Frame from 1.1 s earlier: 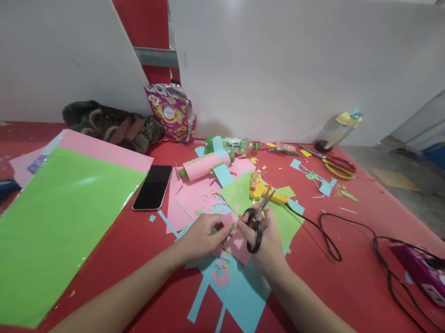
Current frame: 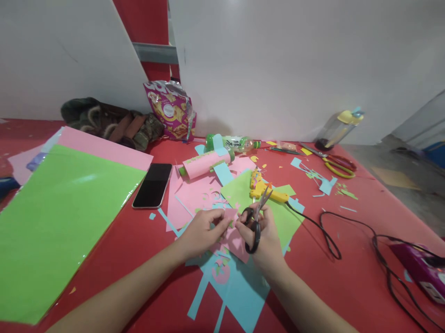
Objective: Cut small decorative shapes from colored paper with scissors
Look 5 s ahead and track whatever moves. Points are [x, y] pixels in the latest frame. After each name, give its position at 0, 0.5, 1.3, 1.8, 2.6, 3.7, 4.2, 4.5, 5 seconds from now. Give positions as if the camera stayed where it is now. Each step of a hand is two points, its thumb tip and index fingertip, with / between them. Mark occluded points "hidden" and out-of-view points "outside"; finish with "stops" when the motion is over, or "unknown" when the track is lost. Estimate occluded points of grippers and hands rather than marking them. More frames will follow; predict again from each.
black-handled scissors: [255, 216] [255, 218] [253, 217] [255, 216] [253, 217] [252, 217] [252, 216] [243, 218] [239, 227]
small pink paper piece with green cutout: [231, 217] [231, 218] [234, 220] [234, 219] [235, 219] [233, 219] [230, 217] [223, 200] [232, 188]
left hand: [232, 217]/[226, 232] [232, 217]/[226, 232] [232, 219]/[223, 237] [231, 224]/[225, 237] [231, 221]/[226, 237] [232, 223]/[224, 238] [229, 218]/[222, 234] [222, 205]/[213, 220] [228, 192]/[217, 206]
right hand: [236, 221]/[250, 209] [236, 221]/[250, 210] [234, 222]/[249, 210] [237, 221]/[250, 209] [235, 223]/[248, 210] [235, 222]/[247, 210] [235, 221]/[248, 209] [229, 226]/[241, 210] [236, 241]/[229, 214]

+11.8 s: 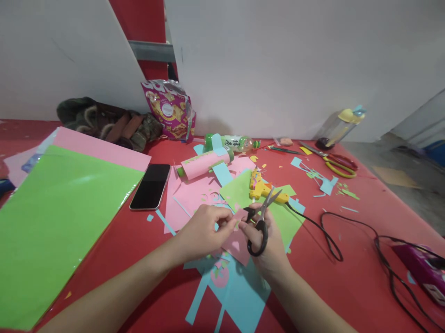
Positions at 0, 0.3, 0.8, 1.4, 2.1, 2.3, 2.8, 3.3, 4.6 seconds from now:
black-handled scissors: [261, 215] [261, 214] [262, 215] [233, 228] [233, 230] [233, 230] [233, 231] [233, 230] [236, 228]
small pink paper piece with green cutout: [238, 217] [240, 217] [237, 220] [217, 191] [223, 203] [224, 204] [225, 205] [224, 206] [228, 205]
left hand: [235, 219]/[223, 236] [235, 220]/[224, 234] [235, 222]/[224, 235] [218, 196]/[204, 210] [221, 207]/[207, 220] [223, 209]/[212, 223] [223, 210]/[215, 223] [226, 212]/[211, 224] [231, 211]/[219, 225]
right hand: [239, 222]/[251, 209] [240, 220]/[253, 208] [240, 220]/[252, 208] [226, 245]/[221, 222] [224, 251]/[220, 228] [223, 251]/[220, 229] [224, 252]/[227, 226] [225, 250]/[233, 232] [231, 243]/[234, 228]

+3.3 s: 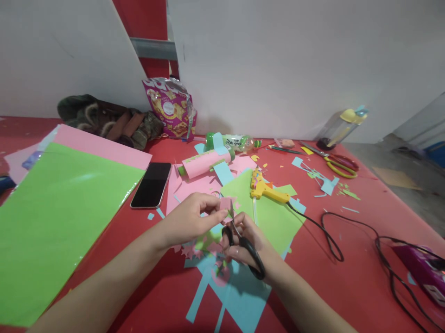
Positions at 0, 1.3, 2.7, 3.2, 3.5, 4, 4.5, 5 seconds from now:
left hand: [228, 211]/[213, 223] [233, 211]/[220, 225] [223, 205]/[208, 220] [226, 204]/[212, 221] [229, 205]/[220, 224] [231, 203]/[224, 222] [231, 204]/[223, 224] [230, 204]/[221, 224]
right hand: [226, 249]/[235, 231] [232, 243]/[236, 228] [244, 239]/[230, 220] [242, 240]/[228, 221] [241, 241]/[230, 220] [241, 239]/[229, 219] [238, 240]/[230, 219] [235, 239]/[228, 219]

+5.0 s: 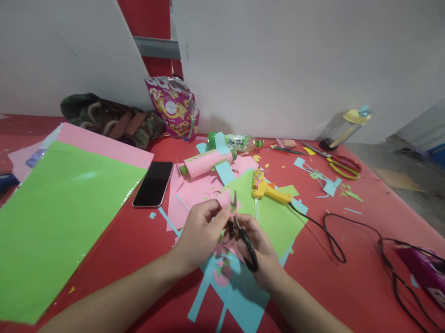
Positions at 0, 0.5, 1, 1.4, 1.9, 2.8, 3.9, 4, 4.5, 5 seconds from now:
black-handled scissors: [236, 223] [237, 223] [236, 224] [237, 225] [236, 224] [254, 215] [254, 216] [255, 215] [256, 214] [242, 221]
small pink paper piece with green cutout: [226, 201] [226, 201] [227, 202] [227, 202] [227, 202] [235, 213] [241, 225] [243, 223] [245, 223] [224, 190]
left hand: [233, 204]/[224, 224] [234, 205]/[228, 225] [233, 207]/[228, 226] [234, 208]/[227, 227] [234, 208]/[227, 227] [234, 221]/[223, 230] [229, 223]/[229, 234] [229, 221]/[230, 231] [238, 222]/[227, 234] [221, 194]/[216, 205]
right hand: [238, 239]/[231, 219] [239, 240]/[231, 219] [239, 239]/[231, 219] [238, 240]/[232, 220] [235, 241]/[232, 221] [246, 224]/[247, 210] [235, 227]/[248, 211] [237, 225]/[250, 210] [238, 224]/[253, 210] [232, 230]/[239, 214]

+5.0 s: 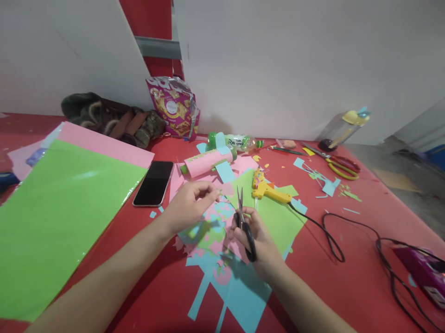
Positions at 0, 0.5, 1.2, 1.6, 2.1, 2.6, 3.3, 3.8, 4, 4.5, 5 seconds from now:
black-handled scissors: [242, 220] [234, 224] [234, 224] [235, 224] [235, 224] [235, 224] [234, 226] [233, 227] stops
small pink paper piece with green cutout: [225, 190] [232, 203] [234, 203] [235, 204] [236, 204] [235, 205] [234, 206] [234, 207] stops
left hand: [221, 193]/[217, 204] [226, 203]/[219, 214] [226, 205]/[221, 216] [227, 206]/[224, 216] [229, 204]/[224, 217] [227, 205]/[223, 217] [227, 206]/[222, 219] [225, 206]/[219, 218] stops
right hand: [232, 229]/[239, 214] [237, 241]/[231, 222] [240, 242]/[231, 224] [242, 244]/[231, 225] [243, 244]/[231, 225] [242, 243]/[232, 226] [242, 244]/[230, 227] [240, 244]/[229, 228] [239, 243]/[229, 228] [237, 245]/[229, 228] [237, 248]/[230, 232]

